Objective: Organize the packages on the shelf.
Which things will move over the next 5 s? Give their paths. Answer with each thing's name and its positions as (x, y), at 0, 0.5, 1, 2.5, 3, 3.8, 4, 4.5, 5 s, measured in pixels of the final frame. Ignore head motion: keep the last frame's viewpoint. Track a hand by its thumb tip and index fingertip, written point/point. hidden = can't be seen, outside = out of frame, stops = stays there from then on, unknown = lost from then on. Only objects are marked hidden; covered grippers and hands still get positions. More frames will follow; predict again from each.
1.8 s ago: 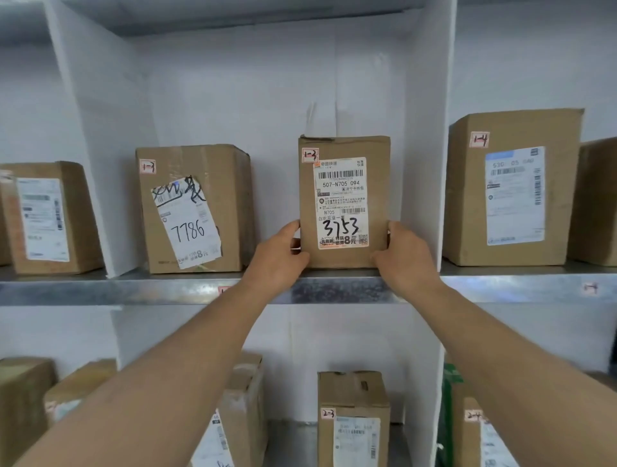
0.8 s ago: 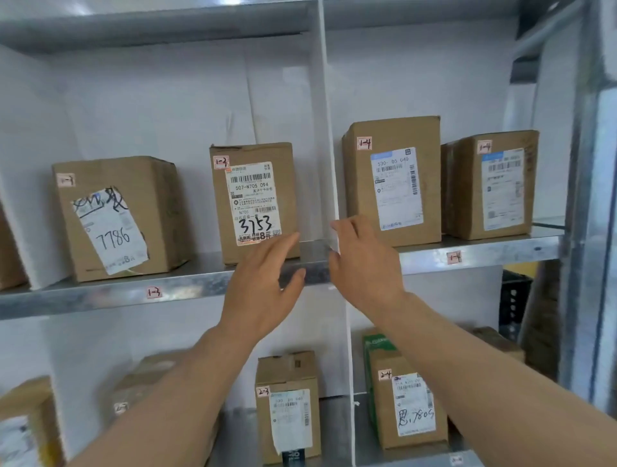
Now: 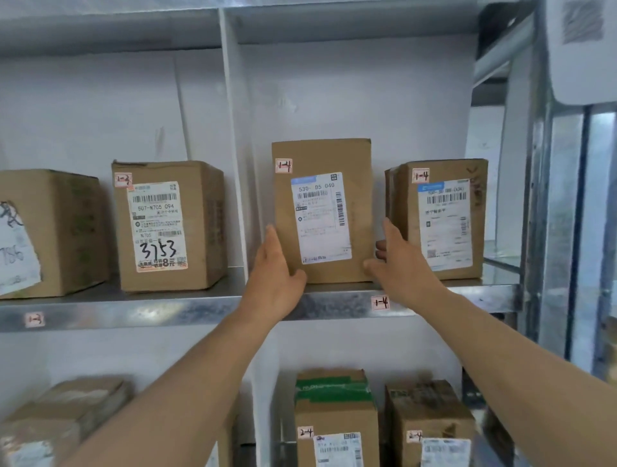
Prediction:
tall cardboard box labeled 1-4: (323, 211) (319, 210) (317, 212) (311, 220) (311, 220) (311, 220) (311, 220) hidden hidden
small cardboard box labeled 1-4: (439, 220) (439, 220) (439, 220) (430, 218) (434, 216) (450, 283) (450, 283) hidden hidden
clear-taped cardboard box labeled 2-4: (430, 426) (430, 426) (430, 426) (430, 426) (430, 426) (430, 426) (430, 426) (429, 440) (432, 438)
left hand: (300, 268)/(270, 218) (288, 273)/(267, 222) (284, 276)/(263, 223) (412, 260)/(394, 216) (409, 264)/(392, 216) outside/(373, 422) outside outside/(385, 456) outside/(394, 458)
right hand: (365, 260)/(382, 222) (361, 264)/(363, 238) (360, 268)/(361, 242) (471, 258)/(478, 232) (474, 262)/(480, 233) (475, 437)/(475, 415) outside outside/(458, 466) outside

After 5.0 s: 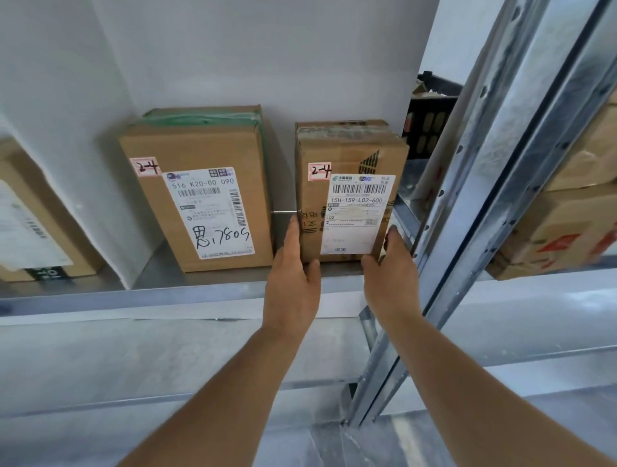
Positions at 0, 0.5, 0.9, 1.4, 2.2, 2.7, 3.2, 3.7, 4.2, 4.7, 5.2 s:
clear-taped cardboard box labeled 2-4: (347, 193) (354, 205) (354, 205) (354, 205) (354, 205) (354, 205) (354, 205) (354, 205) hidden hidden hidden
cardboard box with green tape: (202, 191) (202, 191) (220, 190) (219, 190) (229, 202) stops
Coolman cardboard box labeled 2-3: (40, 217) (40, 217) (40, 217) (40, 217) (40, 217) (40, 217) (63, 205) (99, 211) stops
left hand: (315, 260)/(294, 212) (182, 265)/(153, 221) (182, 261)/(173, 218) (181, 268)/(168, 219) (39, 332)/(30, 287) outside (15, 275)/outside outside outside outside outside
right hand: (371, 256)/(378, 229) (277, 260)/(283, 234) (267, 259)/(271, 241) (259, 256)/(270, 245) (125, 332)/(134, 303) (9, 292)/(42, 239) (69, 261)/(85, 235) (44, 289)/(73, 251) outside outside outside

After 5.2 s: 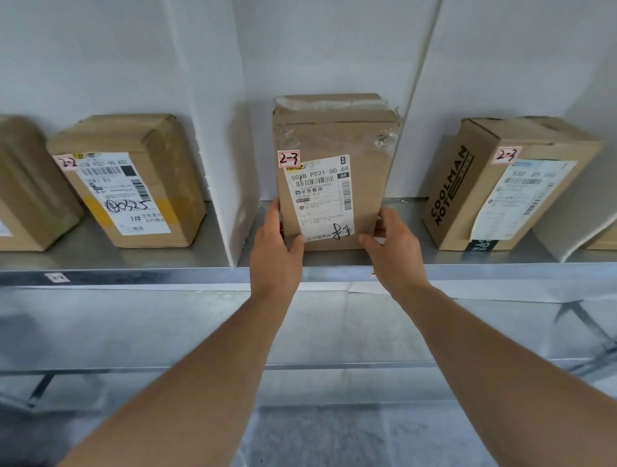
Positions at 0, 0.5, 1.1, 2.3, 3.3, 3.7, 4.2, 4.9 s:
cardboard box with yellow tape: (130, 181) (130, 181) (130, 181) (170, 184) (215, 189) stops
cardboard box with two 2-2 stickers: (34, 185) (34, 185) (34, 185) (34, 185) (34, 185) (27, 182) (9, 186) outside
left hand: (298, 238)/(281, 196) (301, 255)/(271, 209) (124, 285)/(107, 241) (122, 233)/(108, 202) outside outside outside outside
right hand: (362, 233)/(368, 206) (372, 244)/(385, 212) (219, 299)/(218, 267) (174, 236)/(190, 209) (28, 254)/(55, 230) (16, 238)/(36, 207) (26, 240)/(35, 222) outside

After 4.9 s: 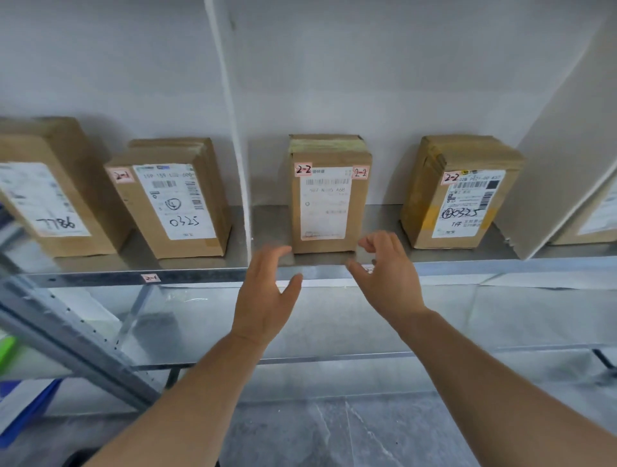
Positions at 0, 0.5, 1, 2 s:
left hand: (305, 271)/(290, 247) (155, 294)/(127, 256) (157, 251)/(134, 215) (6, 251)/outside
right hand: (348, 257)/(359, 240) (222, 286)/(227, 253) (202, 245)/(219, 215) (92, 258)/(92, 236)

